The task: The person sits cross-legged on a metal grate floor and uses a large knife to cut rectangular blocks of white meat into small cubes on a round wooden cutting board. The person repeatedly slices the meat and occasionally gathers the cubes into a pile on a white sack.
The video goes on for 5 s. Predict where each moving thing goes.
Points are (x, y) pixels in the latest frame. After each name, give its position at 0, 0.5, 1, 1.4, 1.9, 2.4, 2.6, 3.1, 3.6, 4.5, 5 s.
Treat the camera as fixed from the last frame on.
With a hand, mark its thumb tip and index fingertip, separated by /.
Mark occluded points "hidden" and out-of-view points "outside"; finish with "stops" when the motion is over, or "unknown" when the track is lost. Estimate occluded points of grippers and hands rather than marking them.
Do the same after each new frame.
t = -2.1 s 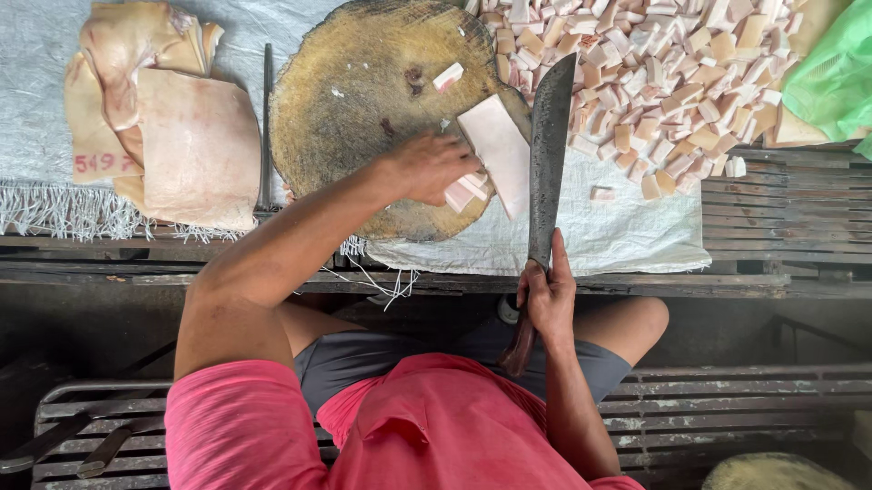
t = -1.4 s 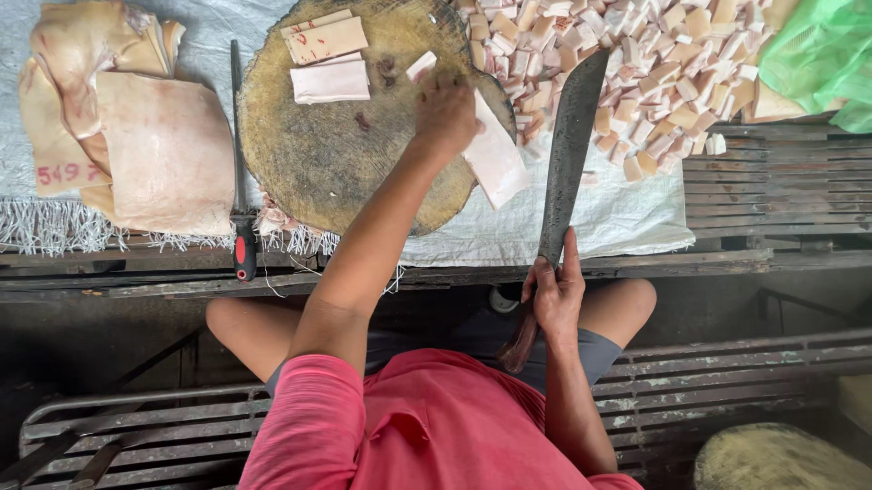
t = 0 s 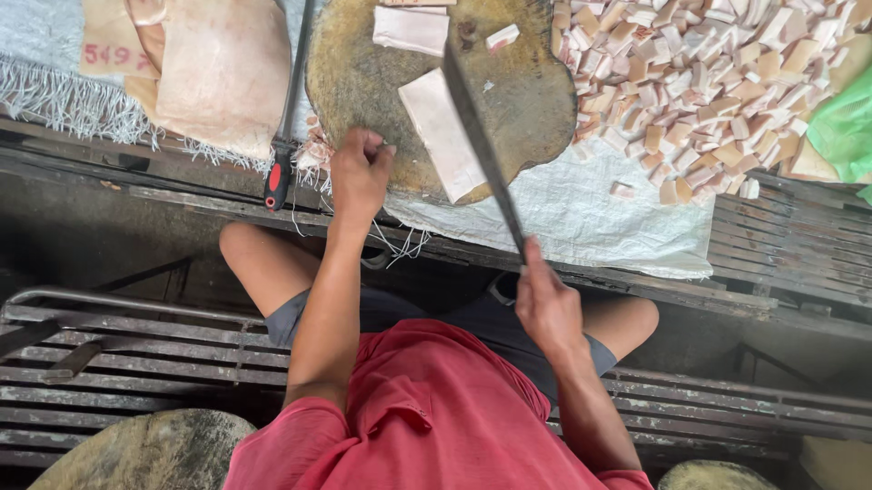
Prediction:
large knife: (496, 184) (485, 189) (505, 203) (469, 186) (481, 190) (527, 178) (551, 188) (545, 191) (551, 169) (524, 182) (523, 183)
long white slab of pork fat: (443, 135) (443, 135) (458, 134) (454, 165) (461, 167) (478, 168) (478, 168) (487, 178) (459, 172) (481, 169) (476, 172)
narrow white strip of pork fat: hidden hidden hidden hidden hidden (396, 51) (414, 5) (431, 21) stops
left hand: (391, 149)/(376, 144) (449, 215)/(449, 173) (448, 176)/(445, 164) (444, 213)/(438, 204) (447, 214)/(442, 208) (393, 80)/(387, 70) (435, 67)/(428, 40) (478, 147)/(474, 124) (418, 163)/(413, 158) (443, 197)/(437, 165) (455, 193)/(450, 163)
right hand: (529, 280)/(536, 243) (512, 277)/(517, 238) (531, 283)/(537, 244) (494, 268)/(497, 228) (498, 274)/(502, 231) (522, 258)/(547, 217) (540, 258)/(566, 219) (535, 251)/(561, 215) (548, 258)/(571, 219) (539, 259)/(547, 221) (540, 263)/(551, 224)

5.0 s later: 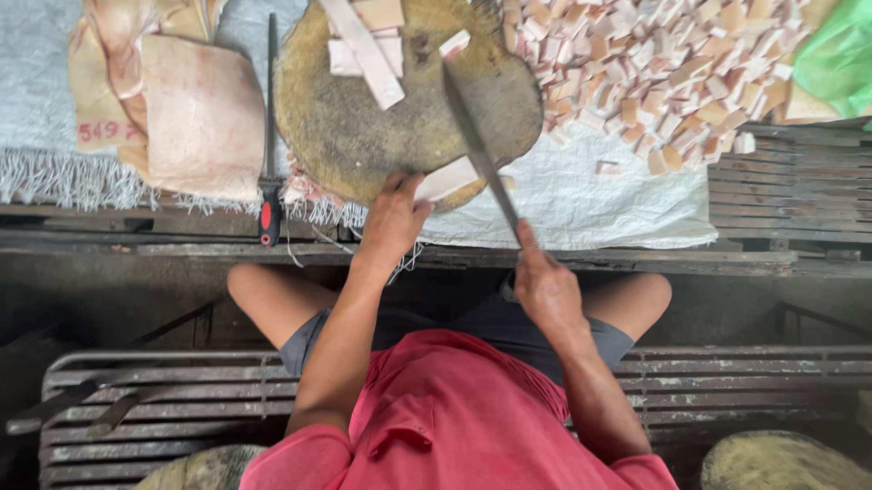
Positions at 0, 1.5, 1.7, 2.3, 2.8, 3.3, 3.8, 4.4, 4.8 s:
large knife: (495, 184) (499, 175) (479, 213) (559, 181) (552, 170) (520, 175) (540, 155) (514, 155) (535, 141)
narrow white strip of pork fat: (364, 52) (364, 52) (364, 52) (422, 42) (452, 179) (441, 182) (442, 186) (447, 179) (453, 176)
left hand: (429, 204)/(419, 175) (448, 191)/(439, 170) (382, 138)/(368, 118) (410, 93)/(395, 51) (425, 194)/(427, 173) (407, 189)/(407, 172) (413, 187)/(406, 166) (422, 181)/(421, 167) (431, 175)/(429, 164)
right hand: (525, 261)/(528, 220) (531, 269)/(536, 225) (518, 292)/(520, 251) (561, 251)/(579, 215) (555, 256)/(575, 217) (540, 259)/(551, 220) (553, 263)/(572, 226) (528, 260)/(544, 228) (538, 259)/(562, 228)

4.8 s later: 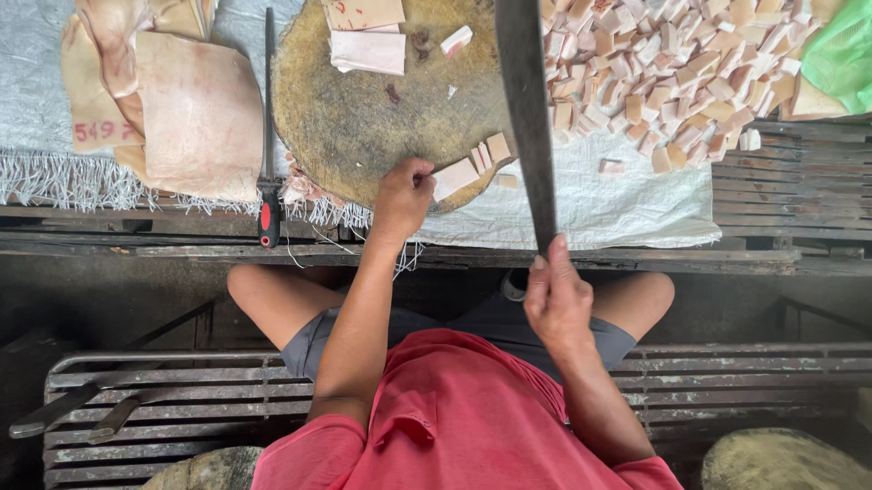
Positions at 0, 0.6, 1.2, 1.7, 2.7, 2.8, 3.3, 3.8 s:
large knife: (534, 143) (471, 190) (509, 187) (541, 186) (538, 177) (519, 178) (496, 185) (488, 187)
pink rectangular piece of pork fat: (368, 52) (368, 52) (378, 51) (421, 100) (455, 160) (456, 162) (458, 173) (456, 179)
pink rectangular piece of pork fat: (383, 29) (383, 29) (383, 29) (414, 80) (362, 78) stops
left hand: (430, 176)/(428, 165) (430, 171)/(426, 159) (360, 75)/(343, 23) (403, 131)/(393, 93) (436, 163)/(431, 152) (435, 165)/(432, 153) (436, 164)/(433, 154) (439, 165)/(437, 160)
right hand: (538, 261)/(561, 231) (509, 275)/(505, 233) (532, 260)/(540, 222) (547, 252)/(563, 216) (543, 259)/(562, 221) (534, 258)/(548, 218) (526, 266)/(531, 226) (520, 270)/(523, 230)

